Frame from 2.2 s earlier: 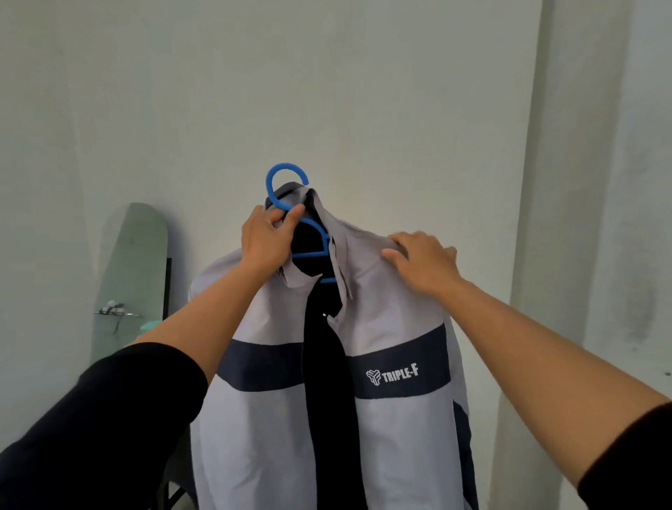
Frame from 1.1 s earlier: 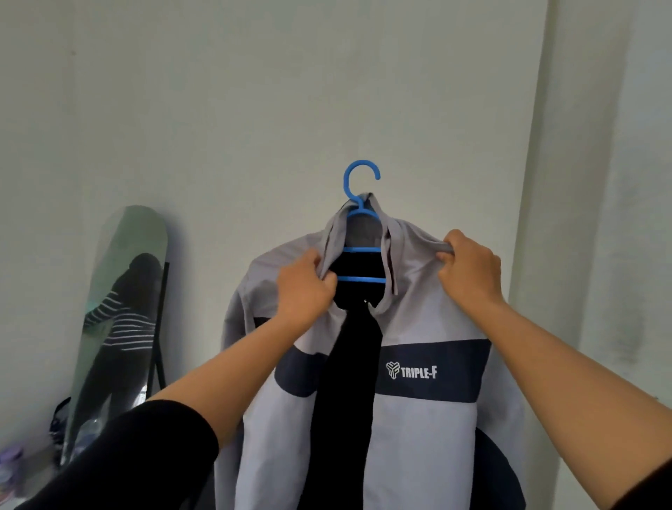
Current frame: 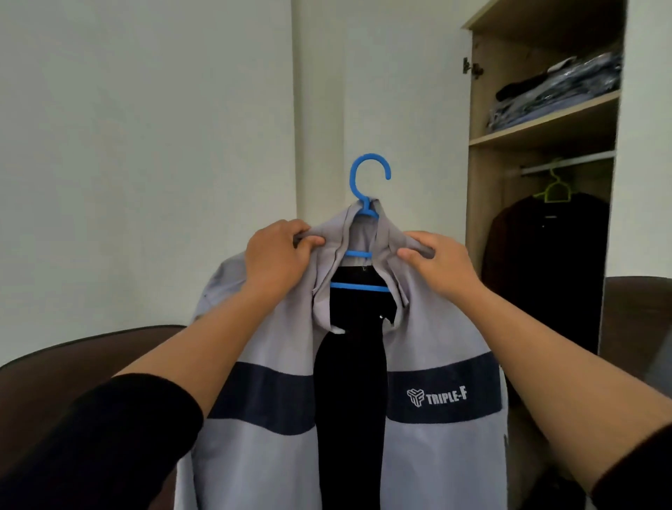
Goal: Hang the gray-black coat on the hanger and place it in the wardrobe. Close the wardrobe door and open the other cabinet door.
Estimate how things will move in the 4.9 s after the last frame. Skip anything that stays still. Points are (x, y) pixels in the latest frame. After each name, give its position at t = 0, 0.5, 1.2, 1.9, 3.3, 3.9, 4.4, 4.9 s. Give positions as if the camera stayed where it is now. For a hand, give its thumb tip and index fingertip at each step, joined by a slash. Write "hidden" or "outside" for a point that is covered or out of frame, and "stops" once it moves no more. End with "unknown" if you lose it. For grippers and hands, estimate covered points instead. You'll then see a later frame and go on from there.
gray and black jacket: (352, 373) (478, 335) (462, 286) (496, 253) (507, 268) (501, 284) stops
blue plastic hanger: (368, 213) (470, 225) (482, 211) (542, 184) (554, 189) (554, 189) hidden hidden
white wardrobe door: (407, 179) (407, 179) (407, 179) (407, 179) (407, 179) (407, 179) (407, 179) (413, 265)
left hand: (318, 230)/(310, 233) (421, 242)/(411, 242) (423, 253)/(418, 230) (482, 227)/(488, 208) (492, 242)/(489, 227) (400, 240)/(399, 221) (358, 242)/(339, 221) (365, 244)/(358, 227)
right hand: (399, 247)/(395, 233) (455, 212)/(450, 212) (479, 200)/(483, 199) (543, 179)/(548, 177) (531, 213)/(537, 211) (431, 258)/(440, 245) (375, 291)/(372, 270) (379, 316)/(367, 294)

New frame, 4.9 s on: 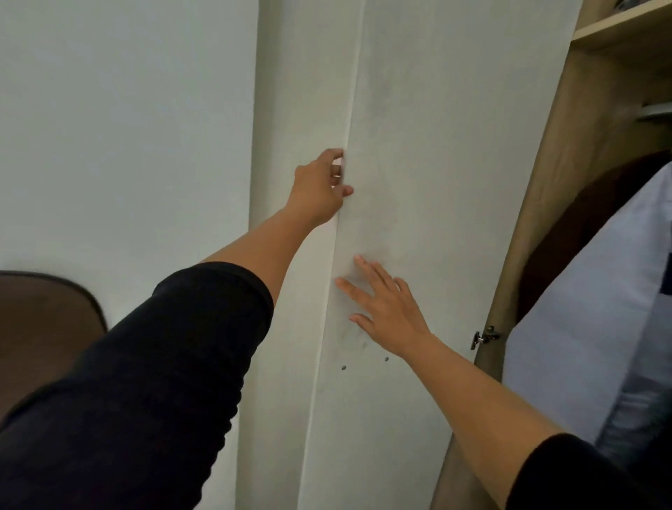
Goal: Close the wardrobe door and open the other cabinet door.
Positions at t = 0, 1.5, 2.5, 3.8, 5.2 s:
white wardrobe door: (430, 242) outside hidden hidden hidden
left hand: (348, 188)/(343, 155) outside unknown
right hand: (354, 318)/(339, 277) outside unknown

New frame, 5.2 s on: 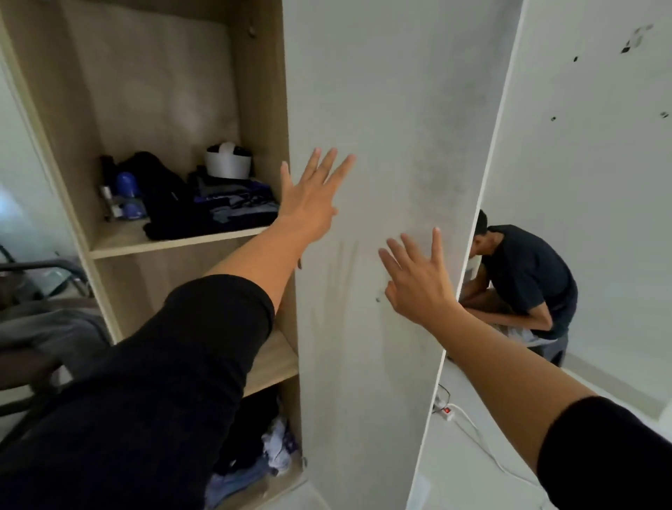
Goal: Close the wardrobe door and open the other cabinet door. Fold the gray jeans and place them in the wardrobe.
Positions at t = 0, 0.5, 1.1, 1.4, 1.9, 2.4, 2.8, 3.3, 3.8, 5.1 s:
white wardrobe door: (383, 231) (345, 243) hidden hidden hidden hidden hidden hidden hidden hidden
left hand: (332, 203)/(348, 151) (70, 294)/(24, 230) unknown
right hand: (387, 280)/(384, 246) (182, 293)/(173, 252) outside unknown

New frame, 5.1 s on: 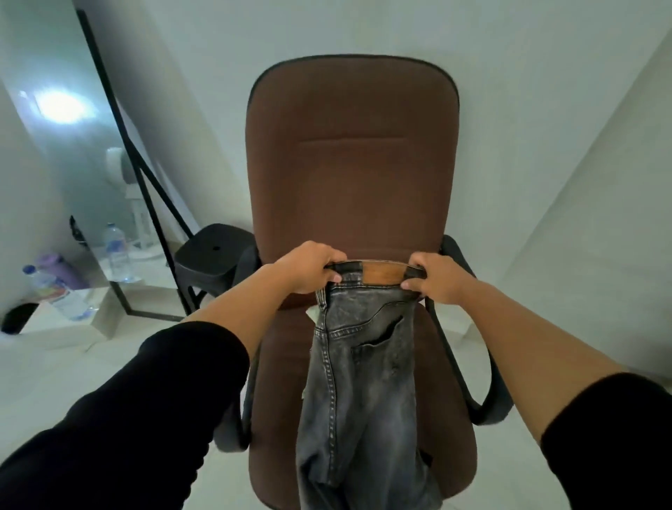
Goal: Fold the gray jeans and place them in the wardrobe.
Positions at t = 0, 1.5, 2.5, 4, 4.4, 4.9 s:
gray jeans: (365, 389) (367, 249) (436, 273) (371, 302) (382, 287) (427, 271)
left hand: (340, 276)/(341, 275) outside (649, 33)/(531, 92) (462, 116)/outside unknown
right hand: (401, 285)/(412, 279) (561, 324)/(575, 320) unknown

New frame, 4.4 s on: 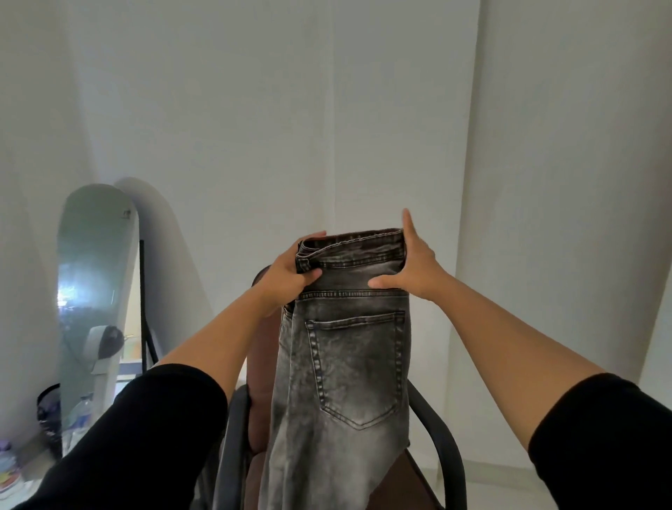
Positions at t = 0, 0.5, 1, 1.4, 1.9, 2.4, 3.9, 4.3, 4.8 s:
gray jeans: (341, 373) (362, 358) (344, 331) (340, 320) (336, 321) (367, 331) (385, 343) (393, 348) (361, 338)
left hand: (321, 271)/(328, 235) (319, 287)/(307, 272) (306, 212)/(302, 208) (301, 199)/(293, 173) (291, 211)/(314, 218) (322, 286)/(300, 253) (310, 256)/(292, 242) (337, 281)/(332, 257) (312, 240)/(333, 238)
right hand: (365, 284)/(403, 209) (361, 211)/(385, 174) (371, 302)/(407, 243) (359, 299)/(375, 231) (369, 281)/(354, 261) (359, 231)/(350, 208) (402, 223)/(399, 200) (432, 229)/(424, 197) (447, 241)/(442, 213)

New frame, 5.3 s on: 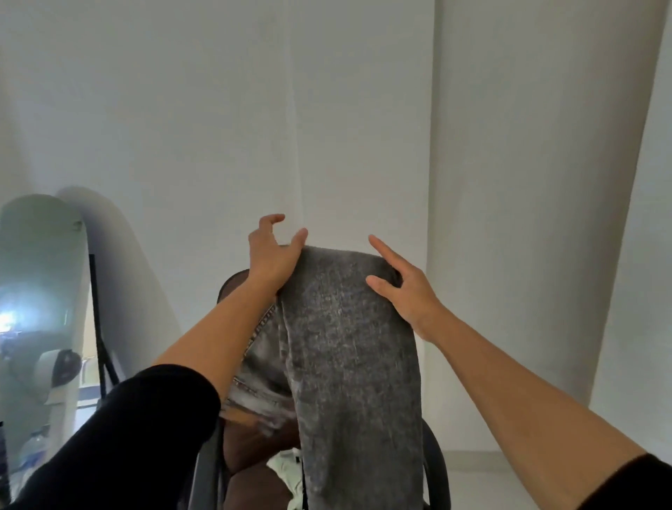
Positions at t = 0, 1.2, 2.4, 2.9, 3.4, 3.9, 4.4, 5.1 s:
gray jeans: (352, 368) (337, 360) (374, 424) (355, 493) (334, 442) (338, 480) outside outside
left hand: (306, 228)/(285, 218) (333, 213)/(323, 200) (334, 326)/(317, 284) (315, 370)/(301, 326) (304, 392)/(305, 357) (306, 442)/(305, 404) outside (349, 509)/(320, 482)
right hand: (366, 274)/(367, 232) (376, 291)/(390, 242) (395, 315)/(388, 273) (370, 356)/(360, 331) (350, 382)/(338, 366) (361, 436)/(348, 418) outside outside/(378, 477)

